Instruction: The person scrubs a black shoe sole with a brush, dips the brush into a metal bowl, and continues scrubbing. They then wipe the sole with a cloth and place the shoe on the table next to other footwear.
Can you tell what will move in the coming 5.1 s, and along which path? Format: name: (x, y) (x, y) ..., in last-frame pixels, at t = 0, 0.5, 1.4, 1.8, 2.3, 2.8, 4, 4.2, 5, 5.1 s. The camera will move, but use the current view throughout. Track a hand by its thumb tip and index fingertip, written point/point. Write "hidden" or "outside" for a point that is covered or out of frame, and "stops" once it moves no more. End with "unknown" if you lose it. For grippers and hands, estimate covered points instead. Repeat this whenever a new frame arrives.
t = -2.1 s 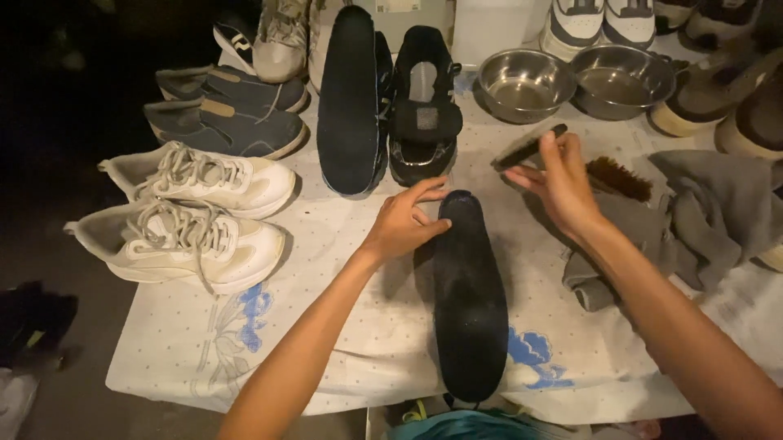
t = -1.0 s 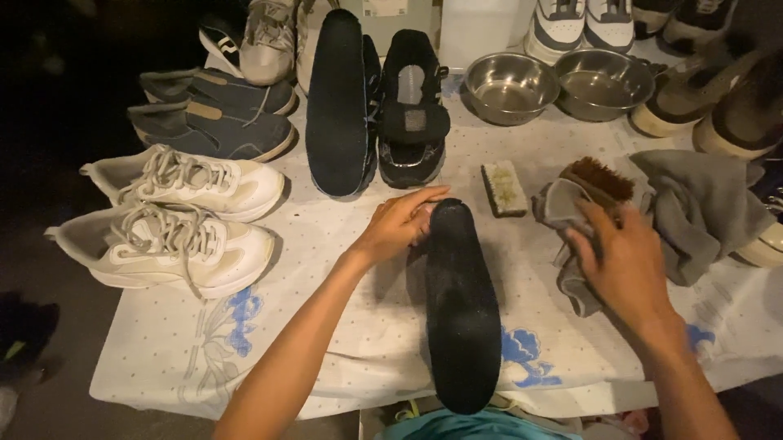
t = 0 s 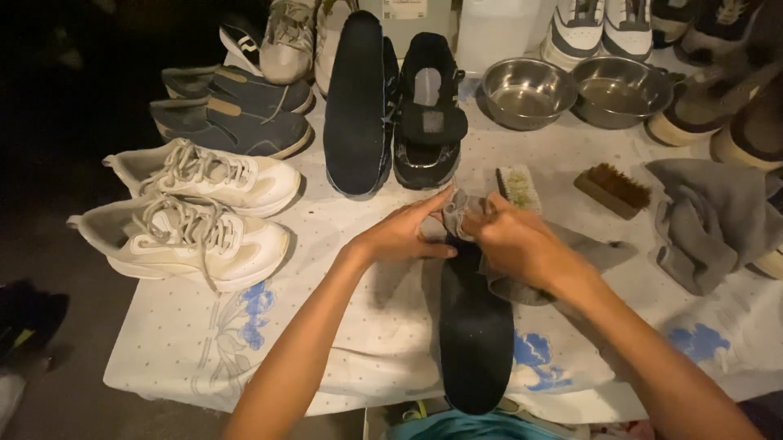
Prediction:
black insole with blue underside: (476, 308) (480, 323) (471, 326) (473, 317) (469, 320) (480, 323) (487, 326) (486, 328) (484, 309) (484, 308)
small gray cloth: (526, 251) (528, 250) (549, 286) (533, 259) (538, 288) (533, 261) (537, 262) (538, 267) (537, 266) (535, 273)
left hand: (459, 259)/(457, 182) (449, 267)/(454, 188) (450, 221)/(458, 199) (441, 209)/(446, 189) (440, 209)/(442, 192) (431, 209)/(444, 192) (438, 228)/(450, 190) (441, 224)/(451, 192) (435, 206)/(438, 159) (434, 204)/(437, 158)
right hand: (490, 224)/(476, 223) (511, 240)/(482, 223) (519, 292)/(484, 293) (494, 244)/(465, 233) (489, 331)/(461, 305) (458, 250)/(446, 225) (473, 260)/(448, 244) (483, 273)/(456, 265) (439, 256)/(429, 250) (444, 266)/(438, 265)

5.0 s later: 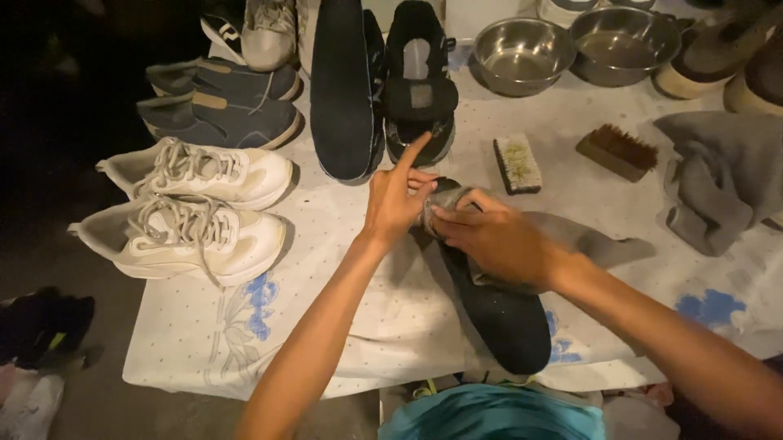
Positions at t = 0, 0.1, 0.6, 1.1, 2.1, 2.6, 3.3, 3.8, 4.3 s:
black insole with blue underside: (487, 286) (487, 285) (480, 268) (489, 276) (497, 298) (499, 291) (491, 296) (492, 252) (517, 156)
small gray cloth: (536, 240) (535, 245) (575, 295) (572, 245) (581, 245) (563, 223) (558, 211) (598, 204) (607, 195)
left hand: (431, 184)/(430, 135) (429, 183)/(429, 135) (433, 181)/(433, 138) (433, 182)/(436, 142) (464, 245)/(451, 142) (470, 275)/(449, 152) (467, 271)/(444, 152) (447, 168)/(429, 106) (400, 133)/(440, 45)
right hand: (436, 236)/(426, 231) (442, 245)/(436, 245) (497, 356)/(488, 378) (522, 244)/(494, 208) (481, 282)/(469, 255) (474, 205)/(468, 207) (484, 191)/(468, 188) (549, 173)/(547, 142) (531, 157)/(535, 127)

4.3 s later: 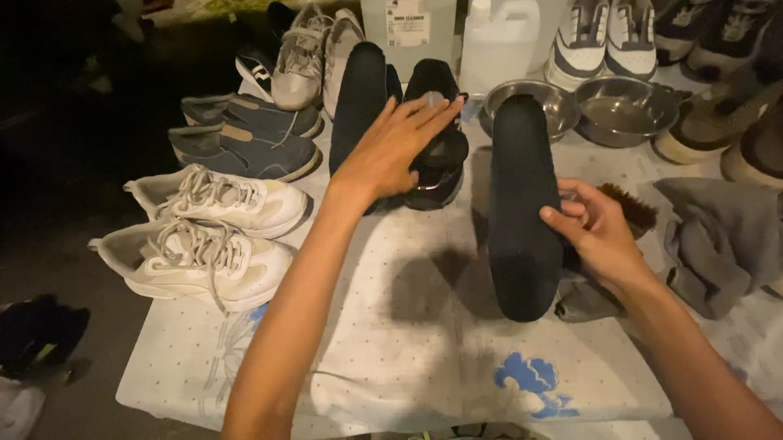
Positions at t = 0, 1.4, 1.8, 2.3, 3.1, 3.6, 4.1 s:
black insole with blue underside: (524, 208) (507, 236) (507, 219) (510, 227) (433, 73) (418, 145) (429, 107)
black insole with blue underside: (358, 110) (341, 126) (347, 106) (343, 140) (327, 187) (308, 87) (370, 111)
left hand: (414, 177)/(457, 102) (356, 107)/(311, 53) (369, 95)/(321, 26) (355, 163)/(356, 61) (356, 170)/(353, 114) (300, 13)/(302, 47) (402, 72)/(361, 66)
right hand: (537, 210)/(542, 182) (524, 236)/(526, 208) (524, 216)/(521, 186) (529, 222)/(526, 194) (445, 72)/(455, 48) (431, 142)/(439, 112) (439, 103)/(443, 81)

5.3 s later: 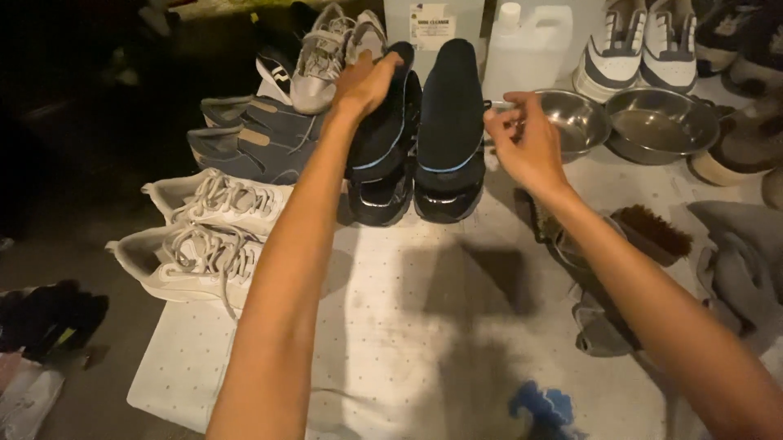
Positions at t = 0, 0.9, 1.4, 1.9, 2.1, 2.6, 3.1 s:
small gray cloth: (599, 293) (652, 268) (677, 178) (633, 203) (646, 201) (653, 204) (653, 204)
left hand: (397, 55)/(376, 57) (459, 341)/(497, 316) (477, 348)/(514, 327) (449, 361)/(484, 335) (452, 371)/(489, 345) (443, 409)/(504, 351) (435, 376)/(488, 314)
right hand: (491, 114)/(503, 102) (686, 277)/(675, 245) (722, 119)/(727, 100) (630, 224)/(637, 177) (668, 199)/(649, 175) (770, 122)/(769, 127) unknown

